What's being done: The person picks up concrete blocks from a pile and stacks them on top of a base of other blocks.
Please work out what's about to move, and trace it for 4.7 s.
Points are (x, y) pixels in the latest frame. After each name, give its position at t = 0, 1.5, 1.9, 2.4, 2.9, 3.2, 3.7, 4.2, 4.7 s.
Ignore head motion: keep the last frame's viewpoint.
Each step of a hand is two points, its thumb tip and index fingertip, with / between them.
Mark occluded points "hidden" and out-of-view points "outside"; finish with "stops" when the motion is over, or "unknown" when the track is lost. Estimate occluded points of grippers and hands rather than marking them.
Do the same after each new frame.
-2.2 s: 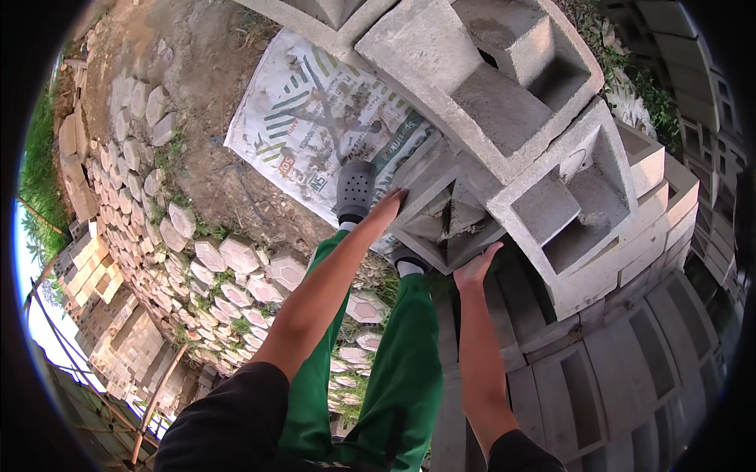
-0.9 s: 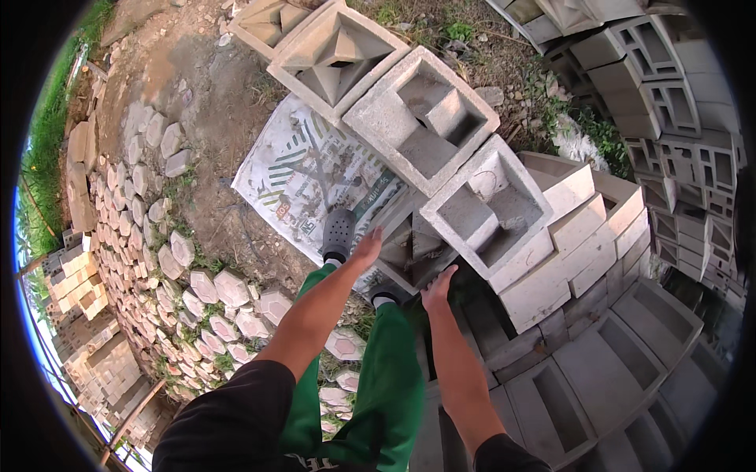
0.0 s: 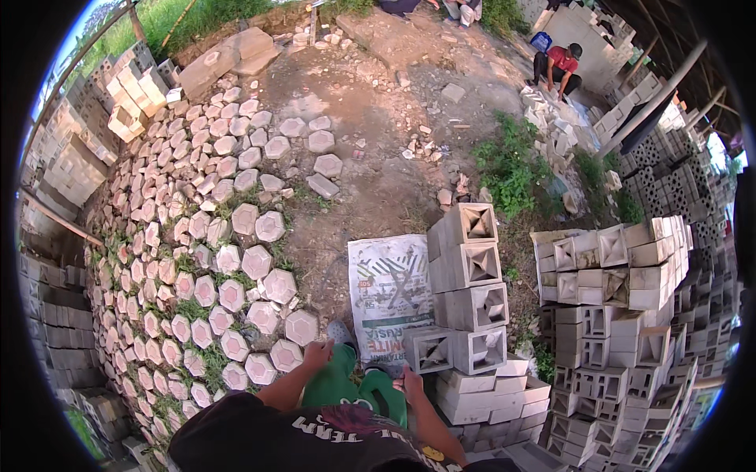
left hand: (333, 343)/(330, 356) (202, 366)/(209, 359) (190, 378)/(197, 384) (134, 410)/(138, 408) (116, 387)/(119, 385) (111, 382)/(112, 383) (94, 385)/(97, 382) (91, 368)/(94, 366) (76, 354)/(77, 356)
right hand: (403, 366)/(399, 375) (176, 271)/(182, 269) (147, 294)/(149, 288) (122, 314)/(127, 314) (111, 291)/(112, 289) (95, 310)/(96, 305) (97, 303)/(101, 304) (98, 294)/(100, 294) (76, 286)/(76, 283)

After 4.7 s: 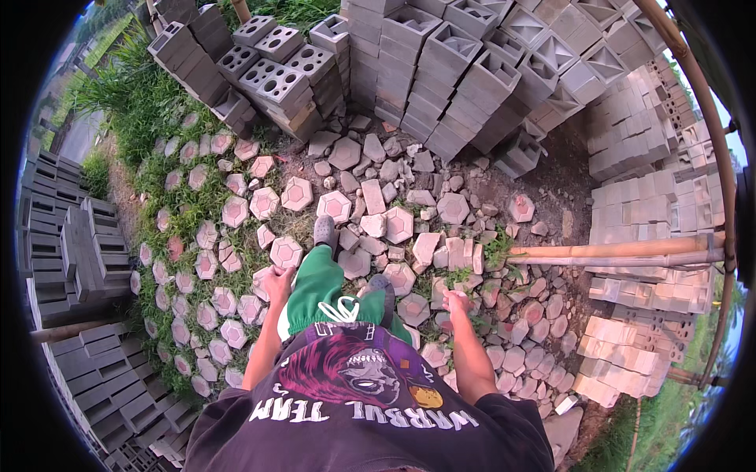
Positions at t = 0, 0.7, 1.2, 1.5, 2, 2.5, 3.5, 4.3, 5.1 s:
square concrete breeze block with triangular pattern: hidden outside outside outside outside outside (242, 134) (180, 227) (157, 343)
left hand: (293, 267)/(285, 276) (266, 152)/(272, 165) (301, 151)/(307, 156) (338, 84)/(338, 92) outside outside (228, 183)/(238, 173) (181, 278)/(183, 269) (171, 389)/(174, 374)
right hand: (443, 291)/(447, 292) (412, 216)/(415, 230) (408, 48)/(412, 56) outside/(404, 6) (389, 4)/(391, 8) (395, 4)/(396, 6) (235, 93)/(241, 119) (163, 217)/(173, 228) (146, 332)/(156, 337)

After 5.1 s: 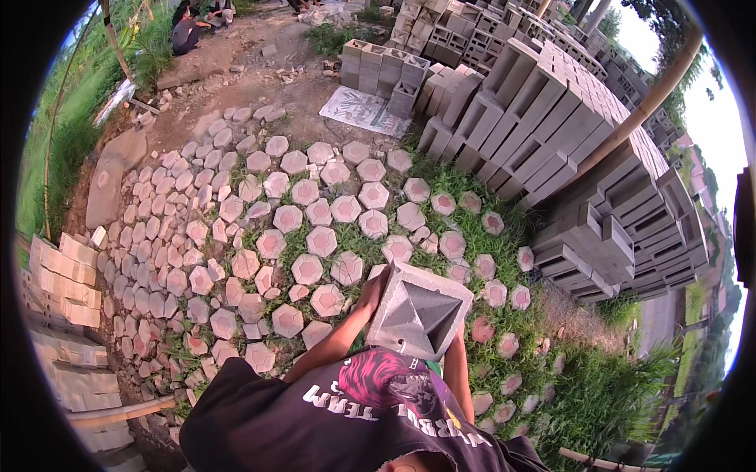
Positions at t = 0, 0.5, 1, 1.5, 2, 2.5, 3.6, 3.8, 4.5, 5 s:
square concrete breeze block with triangular pattern: (419, 314) (368, 222) (371, 146) (366, 86) (369, 59) (392, 42) (409, 82) (409, 82) (411, 76) (411, 74)
left hand: (384, 267)/(393, 277) (328, 209)/(345, 215) (334, 137)/(347, 143) (343, 71)/(352, 79) (348, 53)/(356, 59) (368, 41)/(375, 46) (395, 87)/(396, 94) (394, 87)/(398, 91) (396, 79)/(395, 87) (401, 83)/(398, 88)
right hand: (452, 300)/(439, 297) (399, 199)/(384, 210) (392, 134)/(380, 147) (394, 92)/(385, 95) (392, 64)/(386, 67) (407, 51)/(399, 55) (424, 94)/(417, 102) (423, 95)/(418, 101) (423, 92)/(416, 100) (418, 87)/(416, 97)

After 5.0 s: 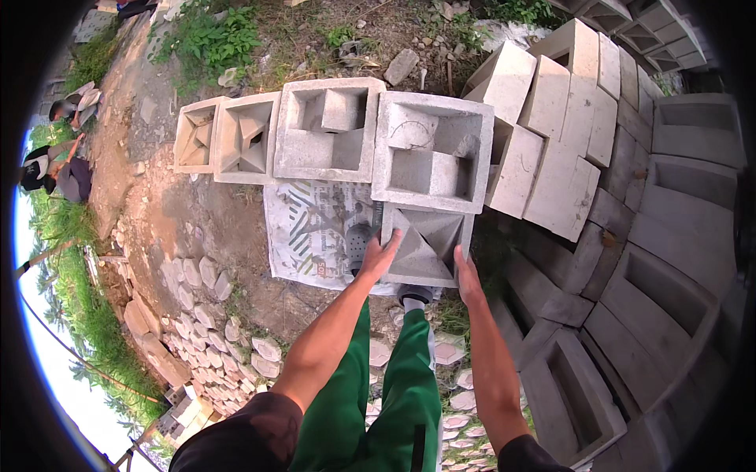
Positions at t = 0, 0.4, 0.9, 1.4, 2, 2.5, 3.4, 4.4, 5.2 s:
square concrete breeze block with triangular pattern: (425, 244) (428, 243) (422, 335) (422, 335) (422, 335) (422, 335) hidden hidden hidden
left hand: (400, 232)/(397, 230) (406, 236)/(398, 231) (388, 357)/(380, 350) (383, 396)/(375, 381) (318, 464)/(313, 456) outside outside outside outside
right hand: (461, 247)/(459, 244) (455, 244)/(456, 244) (410, 352)/(408, 347) (427, 458)/(420, 450) outside outside outside outside outside

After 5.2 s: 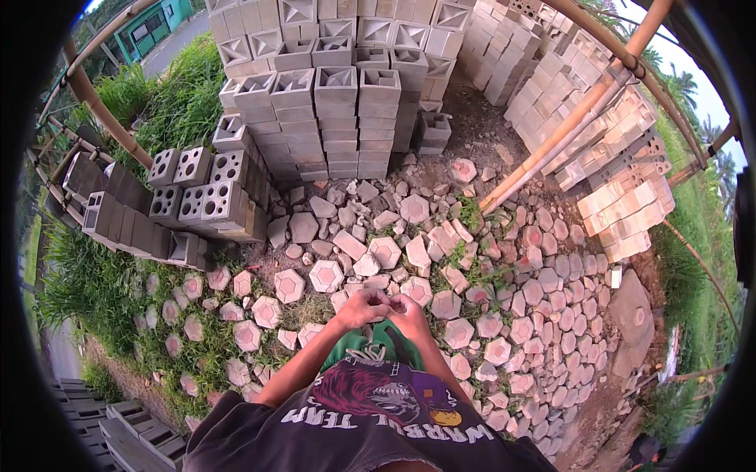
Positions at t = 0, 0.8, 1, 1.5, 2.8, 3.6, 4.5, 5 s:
square concrete breeze block with triangular pattern: (333, 50) (333, 50) (333, 50) (333, 50) (335, 56) (344, 58) (340, 68) (343, 105)
left hand: (387, 310)/(385, 307) (364, 179)/(359, 194) (366, 171)/(367, 190) (340, 168)/(349, 169) (337, 60)/(323, 74) (342, 67)/(325, 79) (323, 72)/(320, 82) (331, 128)/(334, 137)
right hand: (383, 309)/(389, 304) (414, 161)/(414, 157) (410, 149)/(413, 142) (377, 130)/(385, 138) (332, 51)/(333, 51) (345, 54)/(350, 52) (347, 50)/(344, 59) (325, 80)/(324, 92)

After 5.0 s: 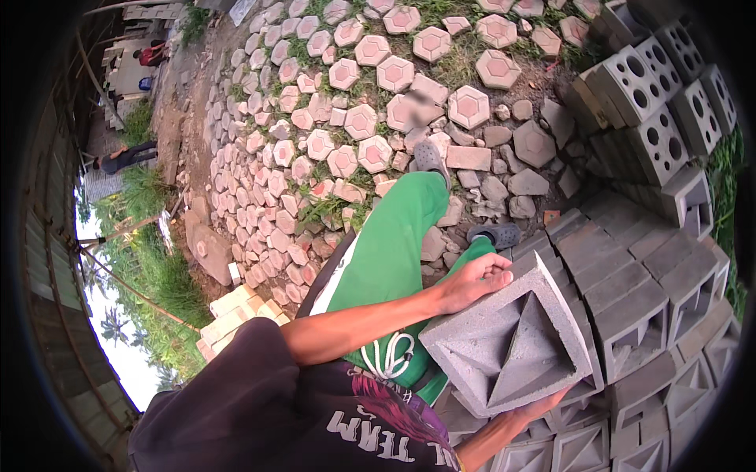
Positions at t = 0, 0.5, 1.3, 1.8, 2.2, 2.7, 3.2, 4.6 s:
square concrete breeze block with triangular pattern: (510, 342) (373, 178) (296, 10) outside outside (210, 8) outside outside
left hand: (508, 280)/(510, 269) (321, 153)/(348, 154) (249, 46)/(273, 44) (235, 6)/(254, 8) (211, 12)/(225, 12) (199, 31)/(206, 28) (190, 24)/(197, 21) (178, 5)/(186, 2)
right hand: (574, 378)/(573, 353) (417, 95)/(408, 104) outside outside outside outside outside outside

